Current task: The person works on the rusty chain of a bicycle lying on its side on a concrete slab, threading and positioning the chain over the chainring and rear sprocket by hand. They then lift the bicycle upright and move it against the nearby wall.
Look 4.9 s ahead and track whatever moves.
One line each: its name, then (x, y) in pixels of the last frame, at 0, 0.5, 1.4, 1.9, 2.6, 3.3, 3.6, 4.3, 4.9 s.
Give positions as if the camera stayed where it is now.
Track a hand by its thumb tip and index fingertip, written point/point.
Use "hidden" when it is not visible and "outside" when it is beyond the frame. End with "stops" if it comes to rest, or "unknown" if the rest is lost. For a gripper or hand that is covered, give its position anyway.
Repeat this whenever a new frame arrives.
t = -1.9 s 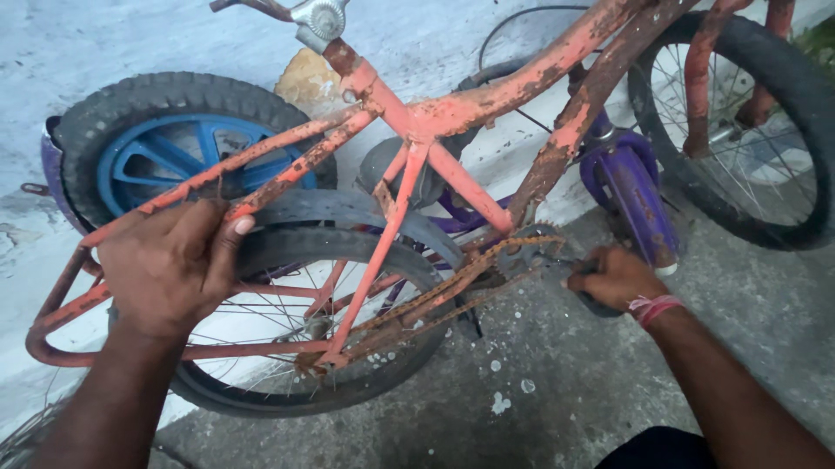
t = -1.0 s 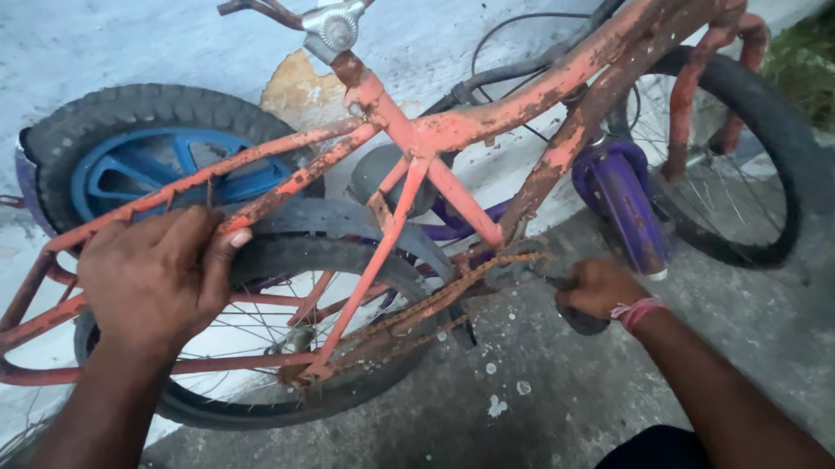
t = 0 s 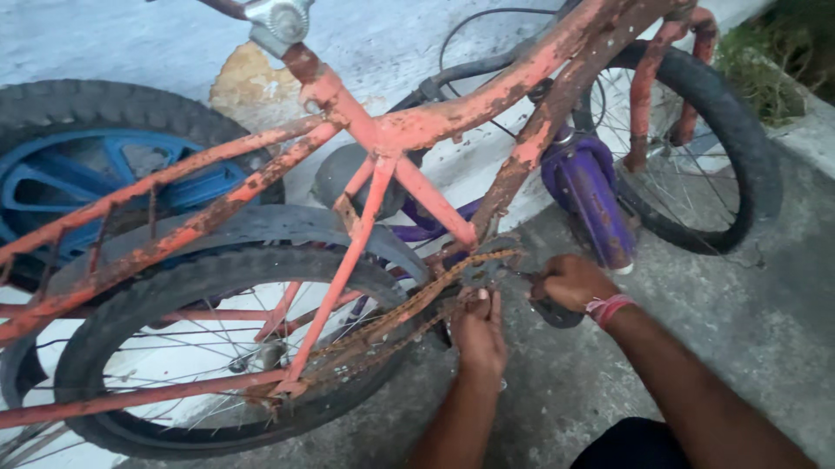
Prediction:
black bicycle pedal: (556, 307) (561, 305) (559, 300) (559, 304) (560, 303) (567, 295) (571, 290) (570, 290) (565, 300)
left hand: (486, 280)/(477, 273) (501, 268)/(486, 262) (509, 263)/(496, 253) (508, 266)/(490, 255) (383, 233)/(362, 170) (295, 148)/(288, 145) (291, 146)/(284, 141) (313, 174)/(287, 115) (477, 278)/(488, 271)
right hand: (534, 293)/(537, 287) (536, 291)/(541, 280) (535, 289)/(541, 281) (531, 289)/(538, 281) (528, 286)/(530, 284) (538, 275)/(549, 278) (543, 269)/(559, 266) (540, 269)/(559, 268) (538, 275)/(553, 273)

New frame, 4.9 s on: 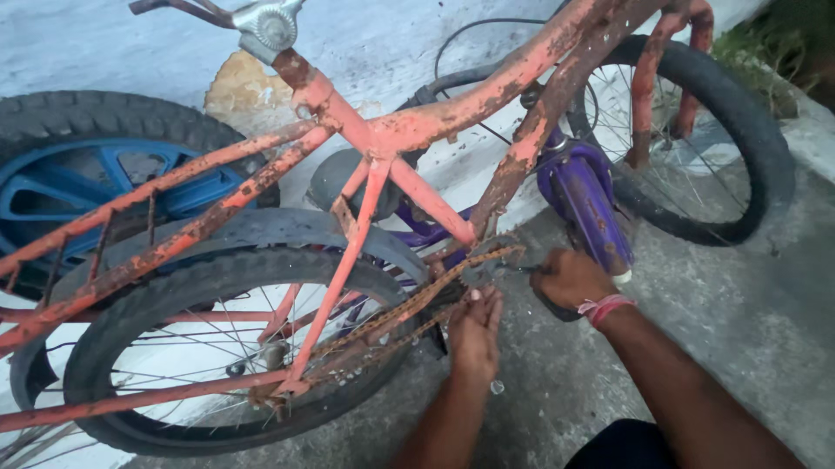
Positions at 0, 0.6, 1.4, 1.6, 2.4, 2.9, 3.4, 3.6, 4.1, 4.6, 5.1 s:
left hand: (474, 281)/(484, 274) (470, 284)/(480, 278) (488, 291)/(491, 282) (483, 294)/(486, 286) (473, 292)/(477, 288) (482, 294)/(484, 288) (494, 293)/(496, 288) stops
right hand: (533, 278)/(547, 275) (529, 287)/(545, 283) (527, 296)/(517, 264) (525, 296)/(512, 263) (510, 280)/(514, 273) (520, 278)/(519, 271) (518, 282)/(517, 277) (518, 283)/(517, 279) (520, 281)/(515, 272) (521, 282)/(524, 273) (527, 274)/(528, 265)

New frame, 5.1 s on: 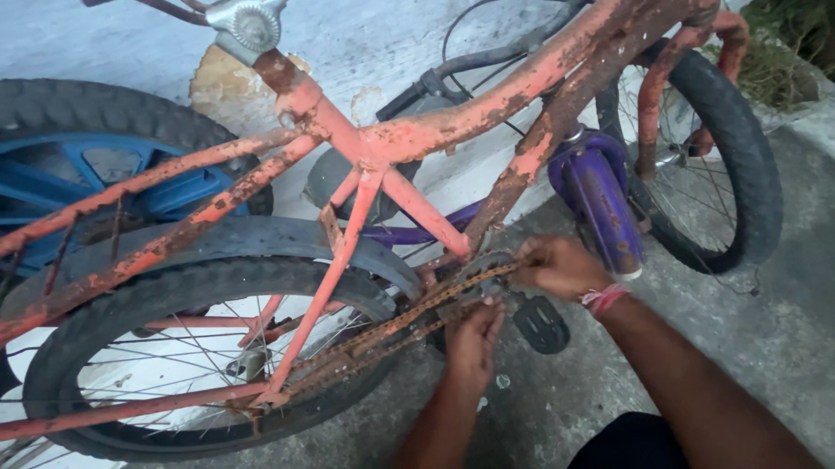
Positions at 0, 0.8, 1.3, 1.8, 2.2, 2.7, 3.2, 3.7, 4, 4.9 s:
black bicycle pedal: (540, 324) (540, 324) (540, 324) (540, 324) (540, 324) (554, 335) (562, 341) (572, 345) (582, 344) (562, 330)
left hand: (491, 296)/(488, 289) (487, 300)/(471, 283) (484, 299)/(477, 294) (479, 299)/(470, 292) (478, 302)/(459, 283) (483, 316)/(476, 296) (486, 318)/(480, 289) (474, 318)/(468, 293) (470, 307)/(471, 293) (435, 371)/(427, 353)
right hand: (519, 279)/(521, 269) (516, 284)/(509, 274) (508, 289)/(500, 278) (510, 292)/(514, 286) (510, 292)/(511, 279) (523, 334)/(517, 328) (535, 326)/(518, 312) (540, 326)/(531, 317) (550, 317)/(537, 307) (537, 307)/(531, 304)

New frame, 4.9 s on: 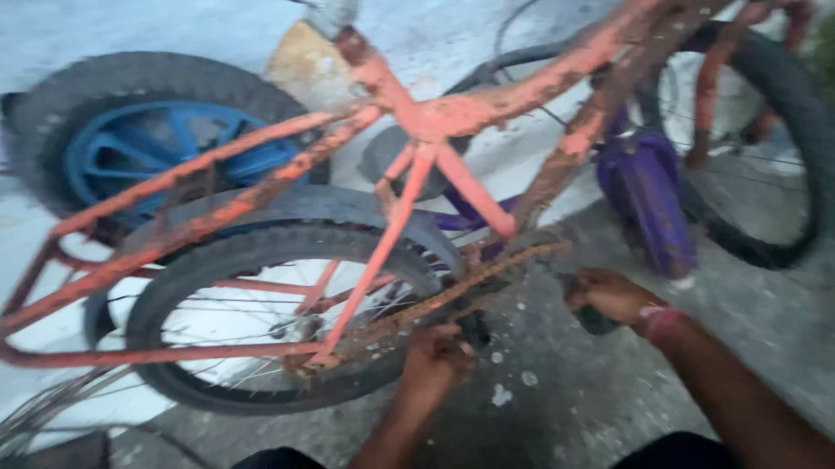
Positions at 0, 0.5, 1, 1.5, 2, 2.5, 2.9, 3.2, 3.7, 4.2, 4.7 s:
rusty bicycle chain: (459, 289) (461, 285) (462, 278) (461, 276) (461, 283) (451, 289) (451, 287) (452, 285) (450, 287) (455, 287) (516, 256)
left hand: (464, 348)/(458, 331) (410, 326)/(417, 308) (393, 310)/(403, 291) (391, 309)/(402, 291) (281, 393)/(289, 386) (283, 363)/(285, 355) (280, 362)/(279, 353) (283, 363)/(278, 360) (283, 363)/(278, 362) (284, 405)/(280, 397) (491, 278)/(490, 258)

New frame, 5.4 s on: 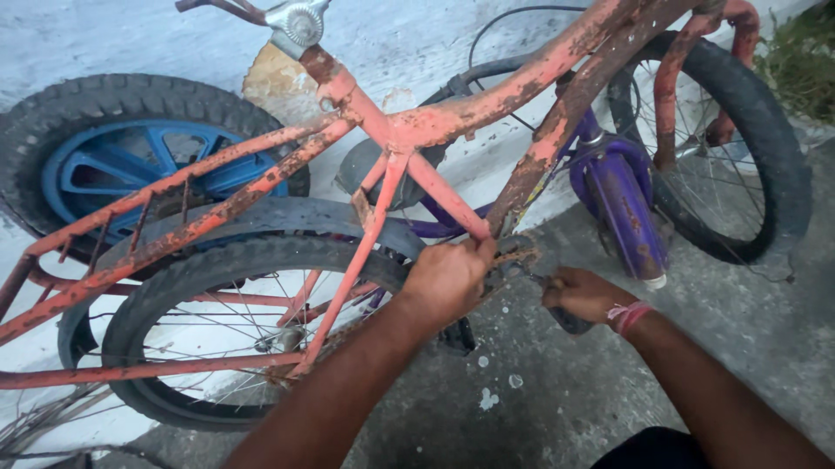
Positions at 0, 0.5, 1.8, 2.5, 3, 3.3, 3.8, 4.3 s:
rusty bicycle chain: (502, 259) (495, 261) (443, 280) (437, 287) stops
black bicycle pedal: (568, 313) (535, 287) stops
left hand: (473, 274)/(483, 247) (471, 271)/(482, 228) (428, 368)/(420, 351) (462, 340)/(456, 319) (517, 333)/(494, 283) (518, 335)/(494, 284) (498, 303)/(494, 286) (489, 292)/(476, 294)
right hand: (545, 301)/(548, 297) (529, 268)/(532, 262) (527, 256)/(532, 241) (535, 291)/(536, 280) (539, 293)/(544, 282) (536, 284)/(534, 275) (526, 268)/(533, 268) (528, 270)/(524, 259)

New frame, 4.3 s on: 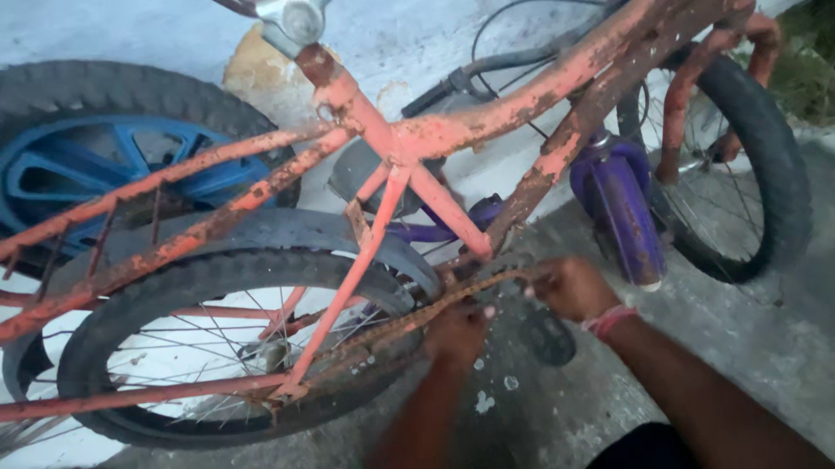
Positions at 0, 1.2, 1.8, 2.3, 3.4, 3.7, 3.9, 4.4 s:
rusty bicycle chain: (434, 307) (494, 276) (501, 259) (503, 257) (507, 255) (509, 257) stops
left hand: (490, 311)/(476, 311) (473, 307)/(473, 281) (482, 285)/(491, 255) (484, 285)/(491, 260) (490, 281)/(496, 254) (492, 284)/(501, 260) (504, 269)/(516, 253) (498, 276)/(512, 259)
right hand: (532, 291)/(529, 280) (551, 270)/(547, 252) (548, 266)/(545, 250) (551, 260)/(545, 246) (548, 265)/(541, 249) (550, 266)/(541, 252) (550, 265)/(544, 253) (547, 265)/(546, 260)

